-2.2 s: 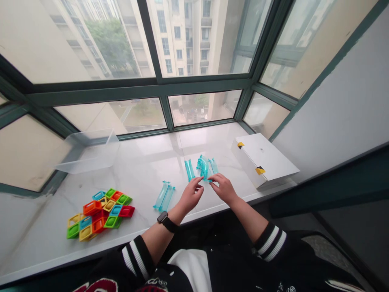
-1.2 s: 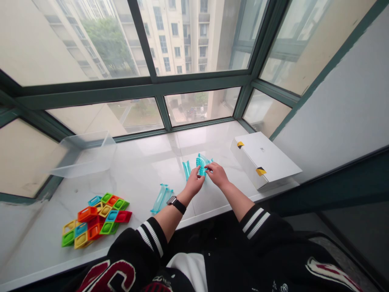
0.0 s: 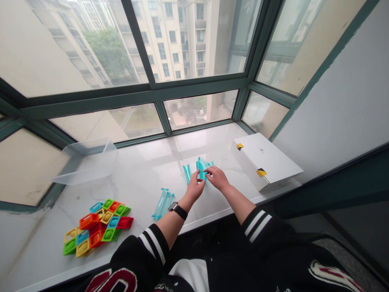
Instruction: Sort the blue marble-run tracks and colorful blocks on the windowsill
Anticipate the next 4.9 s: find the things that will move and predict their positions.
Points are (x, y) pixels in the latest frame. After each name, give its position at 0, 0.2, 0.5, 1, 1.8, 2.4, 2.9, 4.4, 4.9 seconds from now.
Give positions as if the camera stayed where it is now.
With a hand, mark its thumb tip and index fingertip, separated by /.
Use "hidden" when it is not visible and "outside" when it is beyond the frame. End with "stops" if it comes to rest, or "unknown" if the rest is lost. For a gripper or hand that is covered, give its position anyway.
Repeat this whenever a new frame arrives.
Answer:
straight translucent blue track: (167, 204) (167, 204) (167, 204) (167, 204) (179, 206) (180, 209) (177, 210) (187, 174) (188, 174)
left hand: (205, 180)/(201, 169) (204, 181)/(199, 170) (180, 191)/(180, 182) (157, 221)/(157, 215) (170, 232)/(174, 218) (168, 232)/(172, 220) (180, 231)/(180, 218) (192, 187)/(189, 178) (192, 187)/(189, 178)
right hand: (207, 175)/(204, 173) (208, 176)/(204, 173) (213, 179)/(210, 171) (205, 213)/(201, 211) (184, 220)/(184, 215) (191, 222)/(185, 215) (187, 223)/(182, 218) (192, 186)/(189, 177) (193, 186)/(190, 177)

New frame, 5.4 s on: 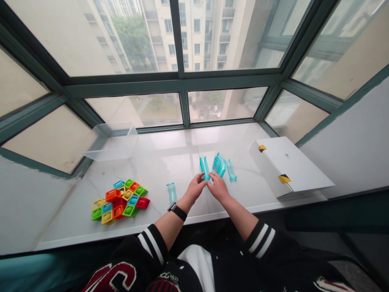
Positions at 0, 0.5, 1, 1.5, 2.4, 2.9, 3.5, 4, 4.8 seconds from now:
arched translucent blue track: (172, 194) (172, 194) (172, 194) (172, 194) (173, 198) (177, 194) (192, 190) (203, 190) (244, 166)
left hand: (209, 181)/(205, 173) (208, 182)/(205, 173) (207, 183)/(203, 174) (207, 186)/(203, 175) (177, 208)/(173, 200) (177, 203)/(175, 199) (194, 207)/(190, 199) (186, 206)/(186, 196) (183, 204)/(184, 196)
right hand: (208, 181)/(206, 173) (208, 181)/(206, 173) (209, 182)/(207, 173) (209, 185)/(210, 174) (218, 202)/(214, 197) (212, 204)/(209, 198) (192, 209)/(191, 199) (200, 207)/(201, 198) (240, 175)/(241, 175)

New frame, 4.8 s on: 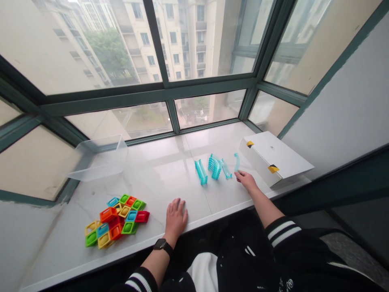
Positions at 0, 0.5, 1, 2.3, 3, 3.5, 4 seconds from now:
arched translucent blue track: (238, 163) (224, 165) stops
left hand: (185, 210)/(185, 202) (185, 210)/(185, 202) (185, 210)/(185, 202) (185, 210)/(185, 202) (185, 210)/(185, 202) (186, 211)/(186, 202) (113, 221)/(95, 218)
right hand: (235, 172)/(236, 172) (222, 171)/(227, 168) (223, 171)/(229, 168) (226, 177)/(232, 169) (226, 177)/(232, 167) (226, 198)/(226, 191) (226, 196)/(227, 191)

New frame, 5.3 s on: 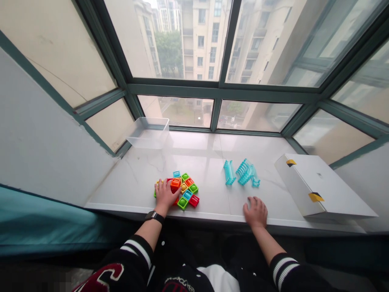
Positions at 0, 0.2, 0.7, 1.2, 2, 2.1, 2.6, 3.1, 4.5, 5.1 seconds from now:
red square block: (194, 201) (197, 200) (207, 200) (210, 199) (236, 198) (239, 197) (234, 201) (228, 199) (246, 192) (247, 191)
orange square block: (176, 184) (179, 184) (191, 183) (194, 184) (197, 183) stops
green square block: (182, 203) (186, 203) (197, 202) (202, 203) (205, 204) stops
pile of colorful blocks: (176, 191) (179, 190) (191, 189) (194, 190) stops
left hand: (179, 188)/(171, 180) (183, 187)/(173, 180) (195, 187)/(184, 178) (199, 191)/(187, 180) (201, 194)/(188, 181) (201, 194)/(188, 181) (210, 201)/(206, 187) (225, 205)/(225, 194) (197, 202)/(193, 196) (192, 199)/(190, 195)
right hand: (248, 204)/(249, 198) (247, 204)/(249, 198) (221, 210)/(222, 198) (207, 204)/(208, 195) (233, 201)/(237, 194) (237, 199)/(239, 193) (233, 205)/(232, 195) (226, 208)/(228, 189) (245, 196)/(248, 187) (241, 204)/(243, 190)

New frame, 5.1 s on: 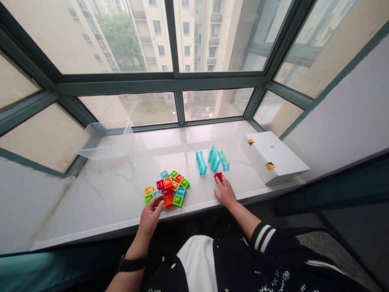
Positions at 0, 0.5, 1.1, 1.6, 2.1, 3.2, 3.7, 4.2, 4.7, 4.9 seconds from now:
orange square block: (168, 182) (168, 182) (168, 182) (167, 185) (168, 186) (188, 194) (209, 183) (236, 174) (231, 175) (231, 174)
left hand: (164, 200)/(164, 196) (164, 199)/(162, 194) (167, 193)/(161, 184) (171, 187)/(165, 183) (168, 187)/(168, 183) (192, 200)/(186, 190) (187, 201)/(183, 192) (168, 202)/(167, 197) stops
right hand: (216, 190)/(216, 177) (216, 190)/(215, 177) (216, 189)/(213, 179) (211, 195)/(205, 190) (209, 197)/(203, 193) (190, 202)/(189, 184) (207, 189)/(209, 175) (233, 178)/(237, 169) (229, 178)/(232, 170) (229, 178)/(232, 170)

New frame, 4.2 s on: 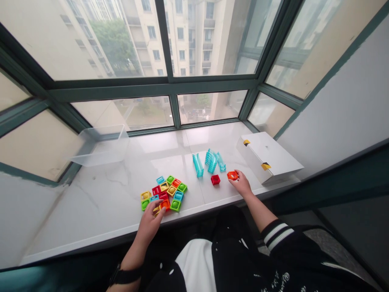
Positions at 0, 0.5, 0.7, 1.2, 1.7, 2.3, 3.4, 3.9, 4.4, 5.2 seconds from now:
green square block: (175, 205) (175, 205) (175, 205) (175, 205) (175, 205) (177, 208) (193, 190) (182, 199) (186, 198) (195, 195)
left hand: (166, 207)/(164, 202) (164, 207)/(162, 203) (166, 207)/(164, 203) (164, 208)/(164, 203) (176, 211)/(177, 199) (176, 214)/(179, 199) (182, 205)/(181, 192) (183, 203)/(181, 191) (187, 204)/(183, 192) (190, 207)/(187, 193)
right hand: (230, 179)/(233, 170) (226, 180)/(229, 172) (226, 180)/(229, 171) (228, 180)/(231, 170) (203, 200)/(198, 197) (184, 216)/(178, 210) (199, 200)/(199, 193) (192, 207)/(190, 190) (193, 204)/(190, 189) (198, 199)/(196, 186)

